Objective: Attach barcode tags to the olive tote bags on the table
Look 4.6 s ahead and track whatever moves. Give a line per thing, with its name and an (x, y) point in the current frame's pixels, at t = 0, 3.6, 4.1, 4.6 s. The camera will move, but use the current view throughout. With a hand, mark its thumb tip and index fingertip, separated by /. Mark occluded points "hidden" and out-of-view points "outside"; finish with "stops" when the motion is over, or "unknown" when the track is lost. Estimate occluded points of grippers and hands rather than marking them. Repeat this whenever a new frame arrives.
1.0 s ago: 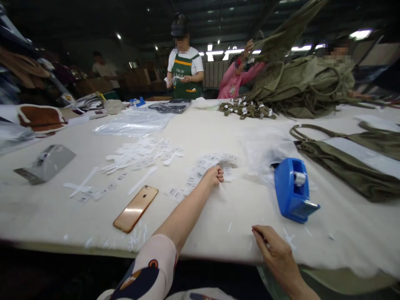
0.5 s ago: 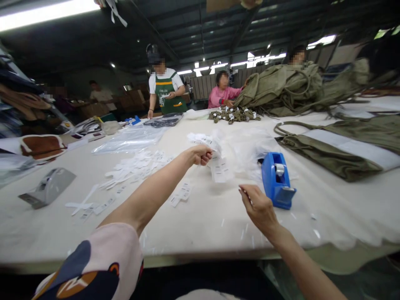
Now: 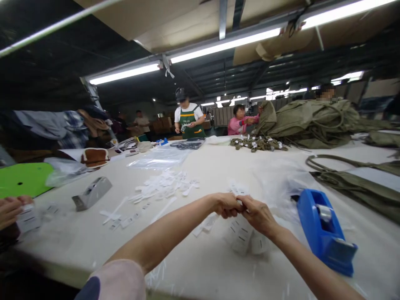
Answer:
large bunch of strung barcode tags: (244, 229) hidden hidden (213, 207)
white barcode tag with string: hidden (175, 183) (173, 176) (171, 174)
right hand: (245, 208)/(236, 201) (176, 181)/(174, 184) (174, 177)/(172, 179) (173, 176)/(171, 177)

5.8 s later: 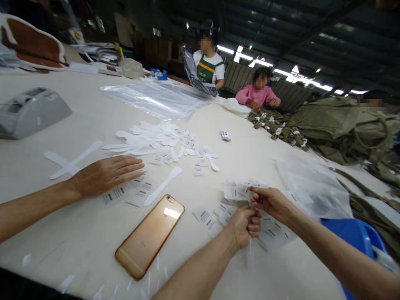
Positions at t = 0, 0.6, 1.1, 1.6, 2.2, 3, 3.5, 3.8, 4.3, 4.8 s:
large bunch of strung barcode tags: (262, 223) (254, 213) (239, 195) (238, 204) (259, 207) (258, 191) (243, 195) (250, 210) (255, 196) (247, 203)
white barcode tag with string: hidden hidden hidden hidden hidden (204, 152) (204, 152) (204, 152) (204, 153) (216, 151)
left hand: (259, 212)/(257, 215) (258, 214)/(257, 215) (117, 160)/(126, 165) (250, 202)/(246, 208) (257, 206)/(255, 214) (173, 159)/(151, 158) unknown
right hand: (252, 191)/(253, 192) (219, 175)/(212, 166) (190, 167)/(193, 167) (197, 165)/(199, 167) (253, 160)/(254, 162) unknown

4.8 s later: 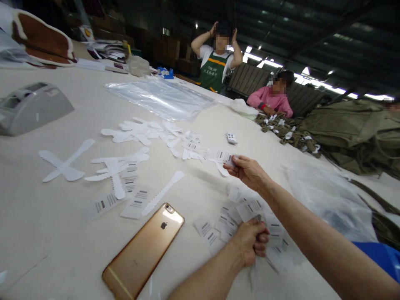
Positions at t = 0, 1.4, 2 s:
white barcode tag with string: (221, 157) (268, 191) (268, 197)
right hand: (232, 159)/(232, 158) (278, 200)/(281, 201) (274, 199)/(277, 204)

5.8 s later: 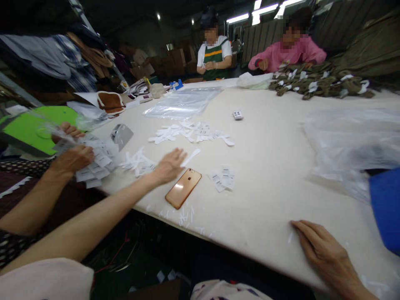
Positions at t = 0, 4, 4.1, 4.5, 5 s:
white barcode tag with string: hidden (194, 138) (198, 142) (205, 159) (189, 151)
left hand: (180, 165)/(182, 153) (194, 150)/(193, 148) (196, 157)/(195, 155) (211, 190)/(211, 187) (163, 141)/(163, 138)

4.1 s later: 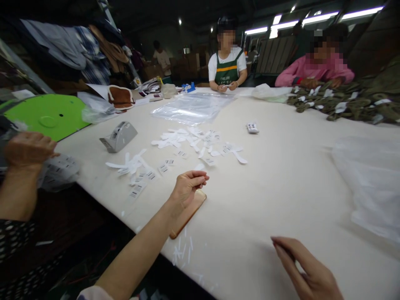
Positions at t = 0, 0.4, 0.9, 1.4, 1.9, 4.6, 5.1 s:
white barcode tag with string: (209, 160) (216, 183) (196, 166) hidden hidden hidden hidden
left hand: (206, 179)/(204, 175) (220, 229)/(221, 223) (168, 151)/(168, 147) (139, 166)/(142, 164) (174, 152)/(176, 148) unknown
right hand: (279, 257)/(274, 244) (230, 217)/(228, 201) (231, 218)/(230, 207) (231, 217)/(230, 208) (228, 204)/(228, 207) unknown

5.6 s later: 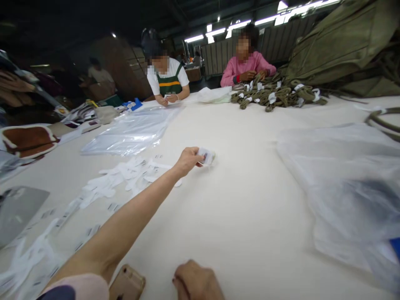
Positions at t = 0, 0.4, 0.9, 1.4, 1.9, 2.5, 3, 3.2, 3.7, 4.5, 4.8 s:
rubber-banded stack of barcode tags: (205, 157) outside hidden outside outside outside outside outside outside stops
left hand: (204, 158)/(205, 158) outside unknown

